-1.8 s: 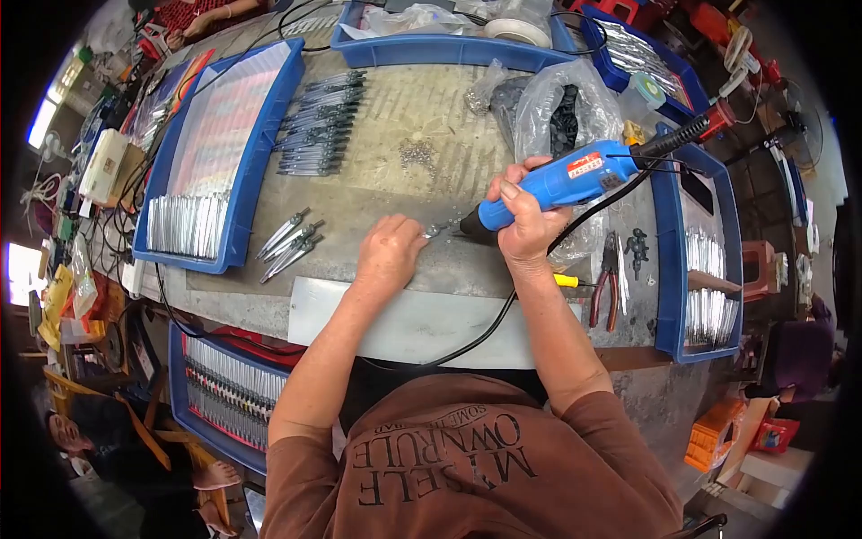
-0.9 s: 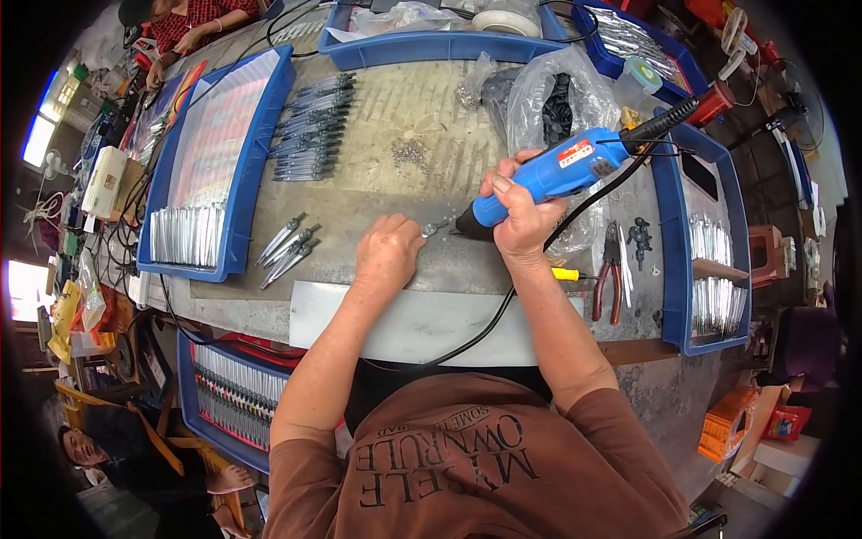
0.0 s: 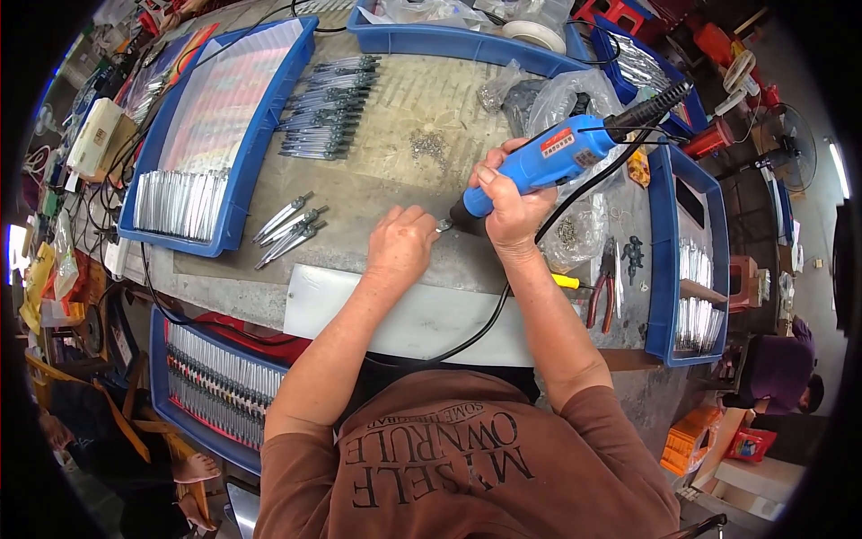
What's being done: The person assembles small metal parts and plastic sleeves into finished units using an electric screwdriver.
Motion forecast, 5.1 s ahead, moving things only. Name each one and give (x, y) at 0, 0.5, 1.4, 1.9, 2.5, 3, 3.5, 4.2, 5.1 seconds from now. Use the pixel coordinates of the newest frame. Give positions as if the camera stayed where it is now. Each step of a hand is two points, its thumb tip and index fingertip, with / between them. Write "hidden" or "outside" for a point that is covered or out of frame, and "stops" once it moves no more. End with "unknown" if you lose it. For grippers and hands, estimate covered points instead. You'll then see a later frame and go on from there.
blue electric screwdriver: (545, 159) (475, 123) (596, 197) (591, 193) (592, 193) (591, 194) (590, 195) (593, 193) (599, 191)
metal compass with dark plastic head: (436, 229) (436, 229) (410, 228) (286, 225) hidden hidden hidden hidden hidden
metal compass with dark plastic head: hidden hidden hidden hidden hidden (317, 157) (317, 155) (394, 210) (424, 212)
left hand: (434, 235)/(429, 232) (434, 234)/(432, 233) (407, 238)/(410, 232) (293, 221)/(288, 214) (313, 161)/(310, 150) (320, 157)/(318, 145) (321, 158)/(322, 147) (383, 211)/(388, 201) (415, 220)/(413, 210)
right hand: (486, 169)/(506, 144) (431, 165)/(444, 144) (561, 186)/(573, 166) (558, 183)/(569, 167) (557, 187)/(570, 169) (554, 186)/(566, 169) (556, 186)/(568, 169) (555, 185)/(568, 169) (562, 183)/(573, 168)

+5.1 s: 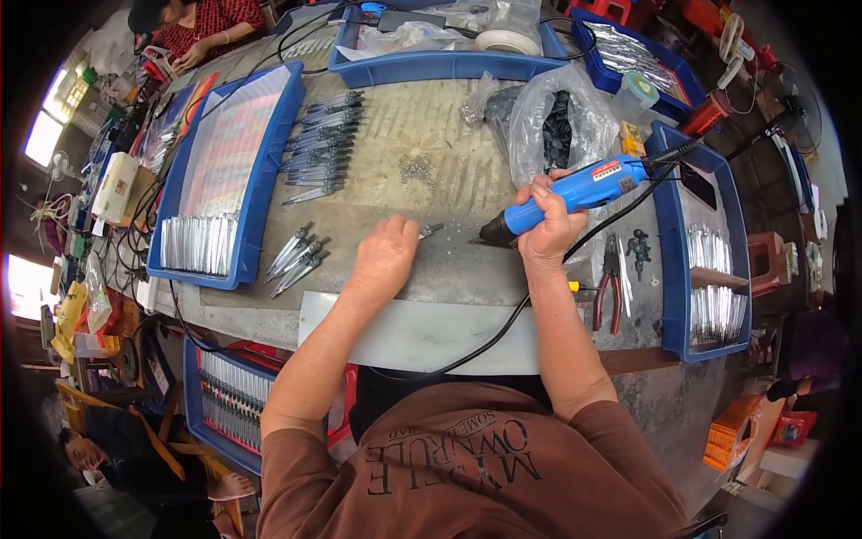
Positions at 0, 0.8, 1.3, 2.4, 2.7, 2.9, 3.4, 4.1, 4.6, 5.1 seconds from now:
blue electric screwdriver: (582, 189) (580, 189) (567, 182) (477, 133) (466, 130) (486, 144) (551, 169) (548, 177) stops
metal compass with dark plastic head: (420, 233) (432, 230) (435, 230) (438, 234) (441, 232) (440, 230) (444, 256) (445, 254) (445, 255) (443, 243)
left hand: (412, 242)/(409, 233) (431, 238)/(426, 231) (433, 236)/(426, 232) (436, 238)/(432, 234) (437, 238)/(433, 235) (435, 238)/(431, 232) (439, 263)/(435, 256) (441, 262)/(435, 260) (440, 263)/(436, 260) (439, 252)/(433, 247)
right hand: (541, 187)/(554, 170) (540, 188)/(552, 171) (523, 182)/(538, 163) (433, 168)/(449, 142) (426, 168)/(440, 144) (436, 179)/(454, 143) (493, 181)/(513, 151) (492, 189)/(510, 160) (493, 192)/(512, 164) (499, 192)/(517, 164)

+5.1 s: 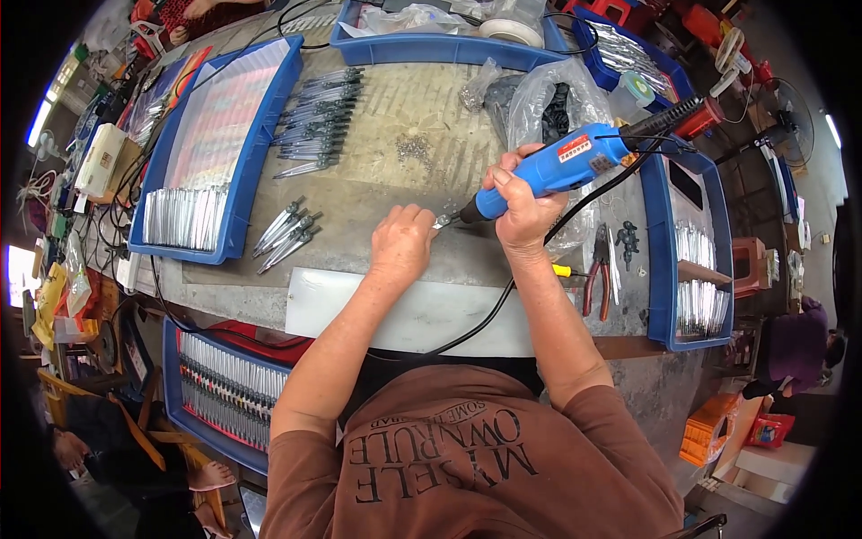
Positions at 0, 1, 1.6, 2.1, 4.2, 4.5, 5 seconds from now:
blue electric screwdriver: (558, 166) (533, 150) (515, 135) (461, 109) (585, 178) stops
metal compass with dark plastic head: (438, 224) (437, 221) (437, 221) (433, 222) (294, 258) stops
metal compass with dark plastic head: (307, 167) (307, 167) (307, 167) (307, 167) (301, 177) (316, 173) (389, 209)
left hand: (433, 232)/(427, 227) (435, 229)/(432, 228) (436, 229)/(432, 228) (435, 230)/(435, 233) (314, 181)/(310, 172) (323, 177)/(321, 171) (382, 212)/(385, 205)
right hand: (504, 172)/(522, 147) (478, 161)/(499, 138) (460, 154)/(481, 129) (428, 150)/(444, 129) (553, 170)/(564, 153) stops

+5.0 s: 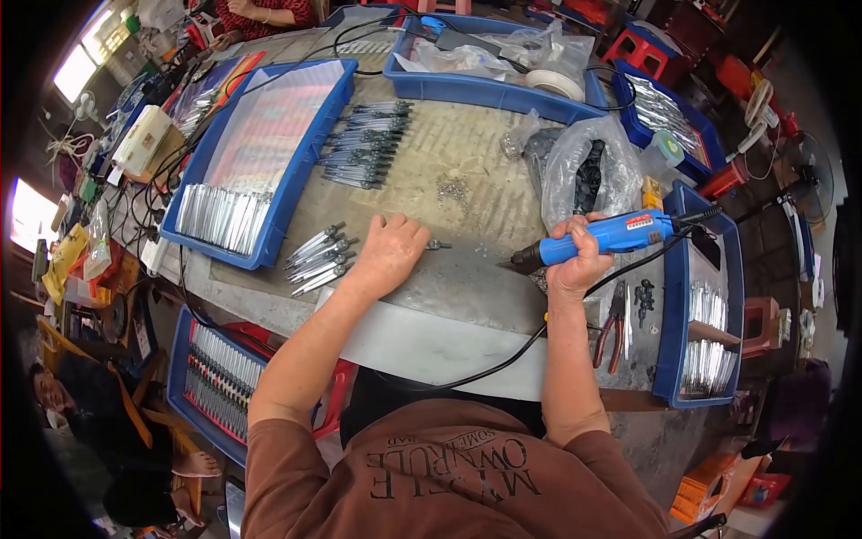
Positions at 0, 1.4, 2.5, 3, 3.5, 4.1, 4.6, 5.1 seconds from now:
blue electric screwdriver: (613, 234) (612, 234) (611, 232) (611, 232) (614, 232) (612, 231) (608, 230) (571, 203)
metal compass with dark plastic head: (423, 244) (449, 246) (458, 270) (449, 259) (455, 258) stops
left hand: (415, 246)/(419, 239) (435, 253)/(439, 244) (436, 278)/(446, 267) (438, 265)/(438, 255) (445, 265)/(444, 255) (447, 264)/(443, 255) (448, 264)/(444, 256) (454, 265)/(450, 258)
right hand: (581, 226)/(594, 212) (580, 226)/(590, 212) (579, 226)/(590, 211) (579, 226)/(590, 211) (581, 226)/(591, 211) (580, 225)/(590, 211) (573, 225)/(584, 210) (518, 210)/(536, 187)

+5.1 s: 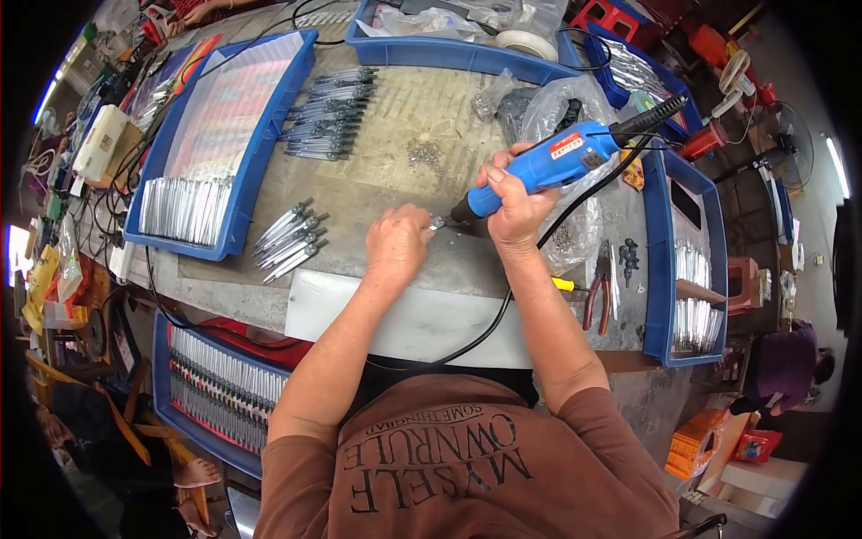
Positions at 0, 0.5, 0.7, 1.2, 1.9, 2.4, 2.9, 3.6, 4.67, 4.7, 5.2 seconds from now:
blue electric screwdriver: (552, 162) (540, 158) (541, 158) (487, 131) (526, 182) (551, 189) (569, 195) (574, 198) (556, 185) (553, 183) (490, 140)
metal compass with dark plastic head: (432, 226) (434, 226) (435, 227) (436, 228) (438, 225) (439, 244) (447, 246) stops
left hand: (429, 233)/(425, 227) (431, 232)/(425, 228) (432, 233)/(426, 228) (433, 232)/(430, 228) (430, 234)/(432, 226) (429, 254)/(430, 241) (437, 254)/(437, 246) stops
right hand: (496, 170)/(514, 146) (487, 169)/(504, 145) (485, 170)/(502, 145) (435, 169)/(450, 144) (458, 195)/(484, 164) (473, 204)/(501, 168) (509, 198)/(533, 169) (520, 199)/(540, 173) (498, 194)/(518, 168) (494, 193)/(514, 167) (447, 179)/(461, 156)

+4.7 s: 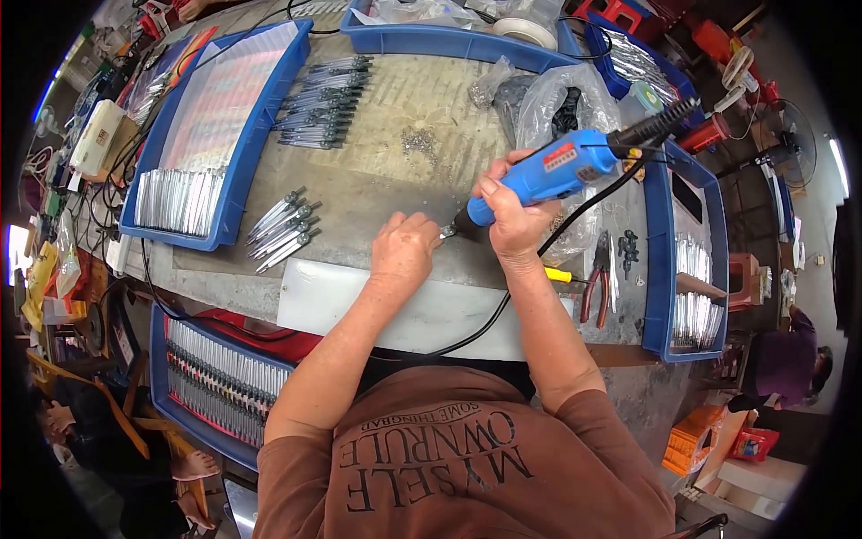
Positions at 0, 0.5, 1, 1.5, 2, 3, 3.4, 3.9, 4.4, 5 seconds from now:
blue electric screwdriver: (551, 170) (486, 126) (572, 185) (596, 194) (592, 191) stops
metal compass with dark plastic head: (442, 234) (443, 235) (439, 232) (417, 238) (292, 238) hidden hidden hidden hidden hidden
metal compass with dark plastic head: hidden hidden hidden hidden hidden (318, 147) (318, 147) (318, 147) (315, 151) (331, 180)
left hand: (437, 240)/(434, 235) (435, 240)/(435, 240) (434, 239)/(435, 231) (411, 247)/(410, 235) (296, 242)/(292, 230) (303, 132)/(307, 122) (301, 132)/(311, 121) (303, 129)/(316, 119) (312, 138)/(324, 125) (315, 143)/(316, 132)
right hand: (489, 180)/(510, 153) (441, 165)/(456, 142) (504, 182)/(537, 150) (571, 181)/(584, 164) (564, 178)/(574, 162) (561, 184)/(572, 169) stops

